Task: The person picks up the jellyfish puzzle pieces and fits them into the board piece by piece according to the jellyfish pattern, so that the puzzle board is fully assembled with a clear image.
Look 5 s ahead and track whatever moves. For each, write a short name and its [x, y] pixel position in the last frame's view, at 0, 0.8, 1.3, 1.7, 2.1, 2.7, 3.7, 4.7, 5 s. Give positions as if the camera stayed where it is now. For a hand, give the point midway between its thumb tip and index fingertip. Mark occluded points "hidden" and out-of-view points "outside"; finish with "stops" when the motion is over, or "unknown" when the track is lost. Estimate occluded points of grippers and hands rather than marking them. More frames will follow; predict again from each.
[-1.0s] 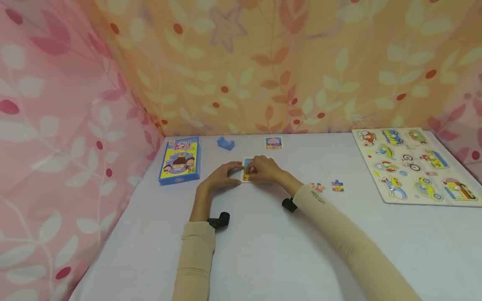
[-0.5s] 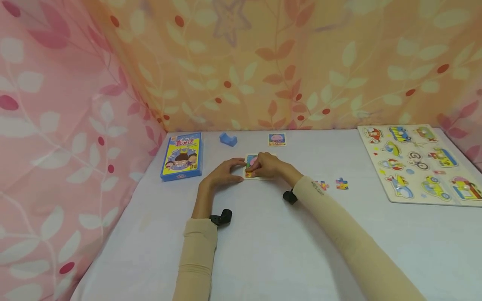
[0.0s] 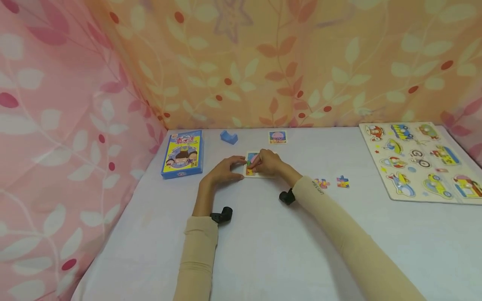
pink and orange puzzle piece: [322, 183] [322, 183] [322, 183] [322, 183] [322, 183] [320, 183] [307, 178] [261, 171] [260, 171]
right hand: [249, 170] [250, 170] [250, 170] [255, 166] [293, 157] [324, 182] [312, 179] [263, 172] [259, 171]

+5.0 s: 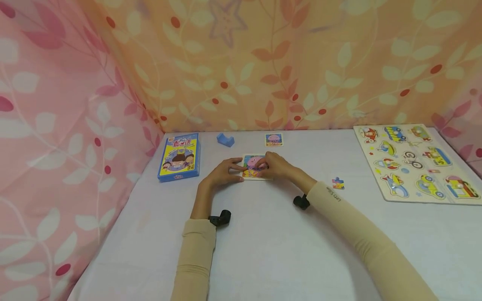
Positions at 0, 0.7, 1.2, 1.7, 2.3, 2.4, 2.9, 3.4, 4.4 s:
right hand: [256, 173] [253, 172] [274, 162] [324, 177] [332, 190] [333, 190] [342, 187] [346, 187] [334, 182]

